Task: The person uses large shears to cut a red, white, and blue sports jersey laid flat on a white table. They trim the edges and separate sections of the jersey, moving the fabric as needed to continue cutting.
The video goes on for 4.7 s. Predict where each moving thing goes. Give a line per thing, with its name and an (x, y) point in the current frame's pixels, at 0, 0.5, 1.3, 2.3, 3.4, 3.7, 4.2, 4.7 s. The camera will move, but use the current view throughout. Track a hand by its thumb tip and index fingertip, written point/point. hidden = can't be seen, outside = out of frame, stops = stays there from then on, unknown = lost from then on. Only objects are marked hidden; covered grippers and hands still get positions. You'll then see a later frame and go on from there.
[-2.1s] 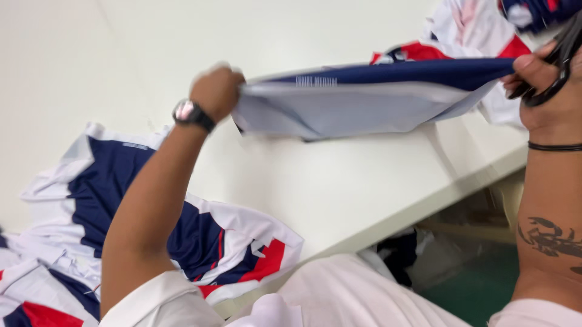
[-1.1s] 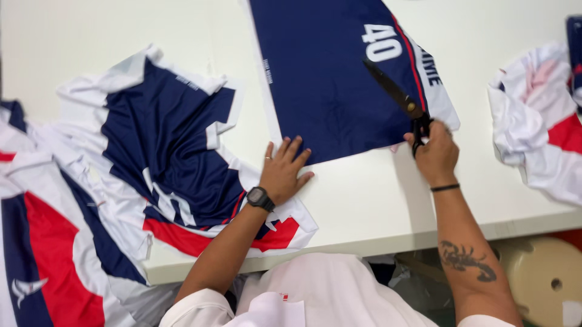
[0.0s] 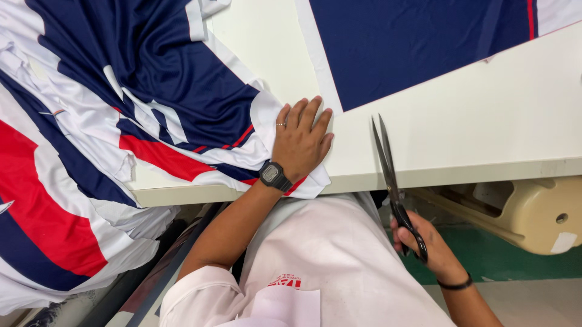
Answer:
large black shears: (393, 191) (352, 161) (351, 155) (334, 131) (325, 102) (327, 104) (320, 78) (315, 64)
left hand: (328, 136)/(327, 111) (325, 135)/(322, 110) (324, 132)/(320, 108) (320, 132)/(317, 108) (318, 130)/(314, 107) stops
right hand: (398, 229)/(391, 228) (358, 199)/(358, 203) (353, 188)/(360, 198) (335, 166)/(346, 179) (332, 132)/(335, 148) (329, 134)/(338, 149) (331, 104)/(333, 124) (332, 87)/(332, 112)

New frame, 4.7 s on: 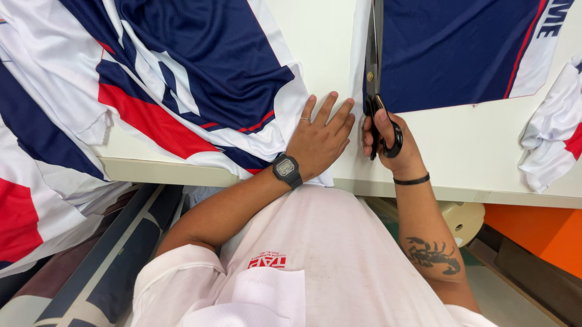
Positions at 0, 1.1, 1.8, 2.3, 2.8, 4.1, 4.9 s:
large black shears: (371, 77) (372, 31) (379, 7) outside outside outside outside
left hand: (346, 140)/(350, 115) (345, 138)/(350, 114) (362, 3)/outside outside outside outside outside
right hand: (383, 109)/(366, 129) (387, 61)/(370, 89) (387, 34)/(373, 68) (395, 6)/(380, 46) outside/(383, 21) outside outside

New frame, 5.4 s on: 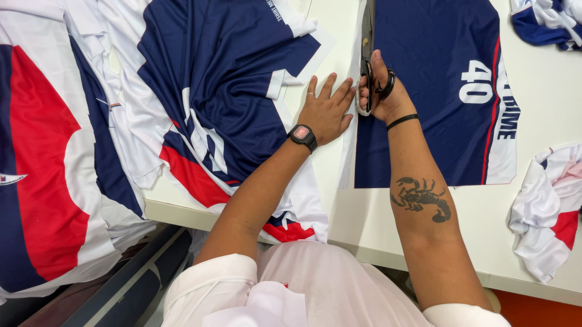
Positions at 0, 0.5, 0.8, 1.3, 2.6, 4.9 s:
large black shears: (366, 43) (368, 26) (370, 19) (369, 5) (371, 10) outside
left hand: (349, 118)/(352, 88) (351, 113)/(354, 84) (351, 114)/(354, 84) (350, 112)/(353, 84) (340, 125)/(336, 98) unknown
right hand: (377, 49)/(365, 78) (379, 34)/(368, 64) (376, 25)/(368, 56) (377, 12)/(367, 46) (383, 16)/(368, 53) (375, 6)/(358, 46)

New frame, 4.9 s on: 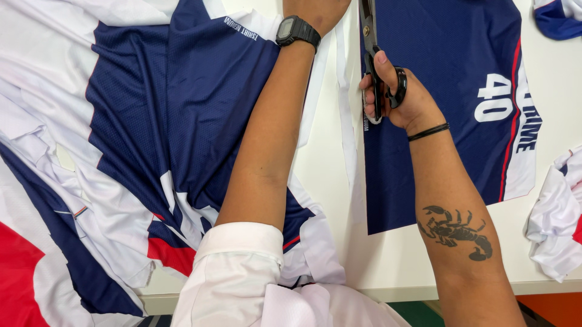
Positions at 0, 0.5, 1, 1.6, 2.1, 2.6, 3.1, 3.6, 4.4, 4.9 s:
large black shears: (367, 32) (364, 23) (366, 13) (413, 227) (287, 309) (475, 215) (311, 254) (319, 239) (409, 280) hidden
navy jersey panel with name and number 40: (446, 95) (446, 95) (446, 95) (446, 95) (356, 284) (260, 304) outside outside hidden hidden
red, white and navy jersey panel with bird logo: (177, 123) (177, 123) (177, 123) (177, 123) (177, 123) (177, 123) (177, 123) (227, 235) (371, 274) outside
narrow white fabric strip: hidden hidden (348, 104) (345, 319) hidden hidden hidden hidden hidden hidden
right hand: (381, 51)/(365, 85) (374, 38)/(363, 75) (384, 37)/(364, 73) (401, 253)/(421, 244) outside/(306, 325) (455, 194)/(464, 187) (319, 282)/(322, 271) (352, 253)/(351, 254) (416, 300)/(424, 302) (485, 314)/(495, 306)

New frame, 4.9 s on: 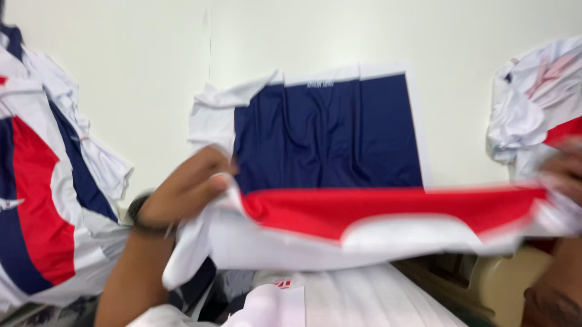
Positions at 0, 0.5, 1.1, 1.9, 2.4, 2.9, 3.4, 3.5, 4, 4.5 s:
large black shears: hidden hidden (471, 75) (422, 107) (445, 95) (432, 126) (412, 94) (386, 82) (313, 60) (379, 103)
red, white and navy jersey panel with bird logo: (336, 177) outside (332, 94) (342, 102) (332, 110) (304, 115) (264, 120) (263, 123) (266, 127) (252, 129)
left hand: (223, 184)/(223, 179) outside (213, 138)/(220, 113) (270, 161)/(261, 137) (241, 159)/(229, 137) (262, 108)/(242, 92) (289, 172)/(276, 151) (300, 196)/(287, 180) (295, 171)/(274, 158) (232, 141)/(205, 139)
right hand: (500, 180)/(513, 172) outside (450, 105)/(468, 94) (417, 142)/(439, 134) (429, 123)/(447, 115) (423, 164)/(434, 154) (416, 129)/(427, 115) (395, 117)/(410, 100) (312, 63)/(311, 54) (388, 141)/(386, 126)

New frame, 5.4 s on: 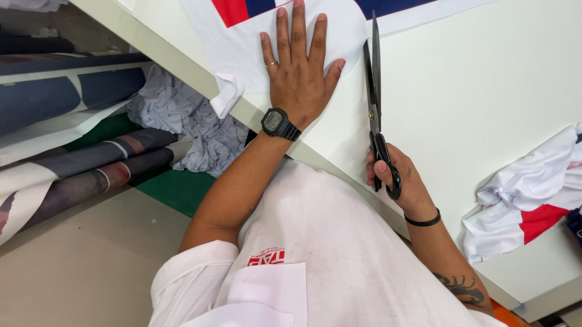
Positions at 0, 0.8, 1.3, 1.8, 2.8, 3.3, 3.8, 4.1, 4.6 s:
large black shears: (374, 114) (377, 95) (388, 96) (401, 97) (416, 94) (463, 111) (524, 133) (359, 157) (348, 151)
red, white and navy jersey panel with bird logo: (314, 23) (314, 23) (314, 23) (314, 23) (314, 23) (375, 45) (413, 59) (372, 70) (372, 70)
right hand: (378, 162)/(369, 163) (382, 143)/(377, 146) (391, 141)/(392, 144) (409, 141)/(415, 146) (426, 137)/(438, 140) unknown

